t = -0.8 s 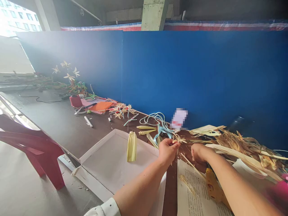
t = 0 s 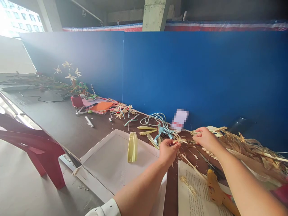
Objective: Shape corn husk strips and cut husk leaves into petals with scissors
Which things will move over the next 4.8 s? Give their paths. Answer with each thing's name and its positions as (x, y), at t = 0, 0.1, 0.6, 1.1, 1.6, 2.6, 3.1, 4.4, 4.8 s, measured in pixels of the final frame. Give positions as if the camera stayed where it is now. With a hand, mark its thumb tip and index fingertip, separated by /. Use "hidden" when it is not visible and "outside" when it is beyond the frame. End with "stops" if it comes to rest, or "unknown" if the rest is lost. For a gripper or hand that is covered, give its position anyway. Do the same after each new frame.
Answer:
thin wire: hidden (199, 122) (193, 146) (181, 151) stops
left hand: (181, 143)/(177, 145) (180, 143)/(177, 145) (180, 139)/(176, 143) (179, 139)/(177, 141) (179, 138)/(178, 142) (183, 142)/(182, 140) (185, 143)/(183, 140) (183, 141)/(182, 143) (185, 142)/(184, 144)
right hand: (194, 138)/(194, 132) (195, 132)/(196, 127) (197, 144)/(193, 141) (183, 157)/(180, 155) (182, 158)/(177, 156) (182, 157)/(179, 155) stops

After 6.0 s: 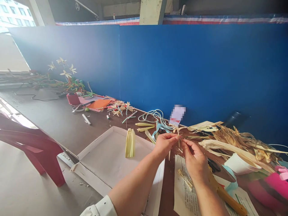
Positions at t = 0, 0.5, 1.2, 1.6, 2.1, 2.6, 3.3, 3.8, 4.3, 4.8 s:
left hand: (182, 135)/(180, 138) (182, 136)/(180, 138) (182, 136)/(180, 138) (177, 131)/(179, 132) (176, 132)/(178, 134) (177, 133)/(176, 135) (180, 134)/(178, 135) (179, 133)/(178, 135) (180, 136)/(181, 138) (184, 140)/(182, 144)
right hand: (183, 142)/(182, 140) (181, 144)/(180, 141) (178, 142)/(178, 142) (180, 137)/(179, 137) (176, 140)/(176, 140) (176, 141)/(175, 140) (178, 140)/(177, 140) (177, 140)/(176, 140) (184, 137)/(181, 137) (184, 138)/(183, 139)

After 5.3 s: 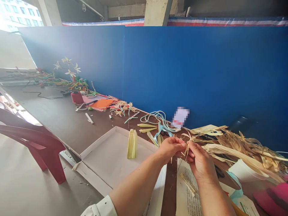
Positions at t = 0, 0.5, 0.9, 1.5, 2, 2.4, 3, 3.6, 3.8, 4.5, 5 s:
small bundle of thin corn husk strips: (188, 144) (190, 144) (190, 143) (189, 143) (190, 145) (195, 144) (184, 144) (185, 142) (184, 142) (182, 143) (180, 141)
left hand: (189, 144)/(183, 144) (196, 154)/(190, 155) (195, 153)/(190, 156) (194, 152)/(188, 154) (195, 158)/(190, 154) (177, 141)/(173, 140) (182, 147)/(179, 148) (177, 148)/(173, 145) (174, 144)/(171, 141) (181, 150)/(178, 148) (179, 145)/(177, 144)
right hand: (189, 141)/(188, 144) (190, 141)/(190, 146) (190, 141)/(187, 142) (189, 142)/(187, 143) (190, 142)/(191, 145) (194, 142)/(195, 143) (184, 144)/(186, 143) (183, 146)/(188, 146) (182, 145)/(187, 146) (181, 143)/(184, 144) (180, 142)/(183, 143)

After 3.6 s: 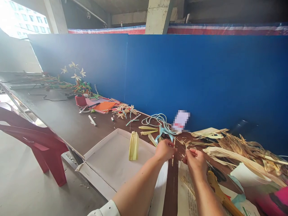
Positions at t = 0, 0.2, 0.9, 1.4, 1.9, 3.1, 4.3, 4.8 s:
small bundle of thin corn husk strips: (186, 145) (186, 145) (184, 145) (181, 143) (155, 127) (155, 129) hidden hidden
left hand: (178, 151)/(174, 147) (175, 146)/(173, 144) (182, 153)/(180, 151) (180, 148)/(178, 147) (159, 133)/(158, 132) (154, 131)/(155, 130) (166, 133)/(164, 137) (184, 145)/(183, 147)
right hand: (184, 148)/(189, 149) (183, 148)/(188, 149) (183, 145)/(185, 147) (182, 145)/(184, 146) (182, 147)/(184, 147) (179, 148)/(180, 149) (178, 148)/(178, 149) (184, 147)/(182, 146)

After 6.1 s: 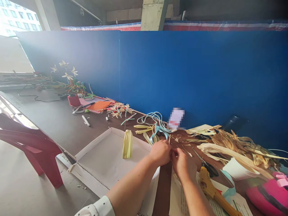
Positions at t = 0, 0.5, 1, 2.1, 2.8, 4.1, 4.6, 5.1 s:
left hand: (170, 152)/(170, 153) (160, 136)/(162, 133) (153, 141)/(153, 142) (154, 143)/(153, 144) (154, 144)/(155, 144) (144, 136)/(144, 137) (147, 133)/(147, 135) (157, 137)/(157, 139)
right hand: (173, 151)/(172, 154) (179, 148)/(179, 149) (176, 148)/(175, 145) (172, 151)/(169, 145) (168, 149)/(166, 146) (163, 152)/(161, 150) (168, 149)/(166, 145) (194, 143)/(196, 140)

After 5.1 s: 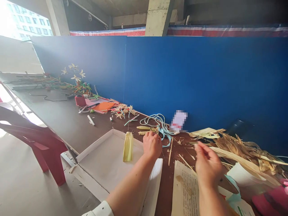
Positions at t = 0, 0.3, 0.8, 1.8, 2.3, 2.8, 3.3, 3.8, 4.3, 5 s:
broad pale corn husk leaf: (204, 132) (204, 132) (204, 132) (204, 132) (204, 132) (203, 130) (191, 127) (199, 119) (195, 119) (164, 125)
narrow pale corn husk strip: hidden hidden hidden hidden hidden (207, 136) (192, 147) (194, 147) (186, 155) (186, 155)
left hand: (160, 138)/(160, 140) (165, 141)/(165, 143) (166, 144)/(166, 146) (171, 148)/(171, 152) (171, 149)/(171, 153) (174, 152)/(173, 156) (175, 155)/(175, 157) (174, 151)/(173, 155) (169, 137)/(163, 126) (165, 136)/(165, 142)
right hand: (197, 145)/(199, 142) (210, 145)/(208, 144) (192, 164)/(191, 166) (227, 145)/(222, 149) (221, 134)/(221, 138) (213, 126)/(211, 127) (201, 126)/(196, 125) (218, 117)/(210, 117) (229, 119)/(207, 112) (189, 141)/(185, 138)

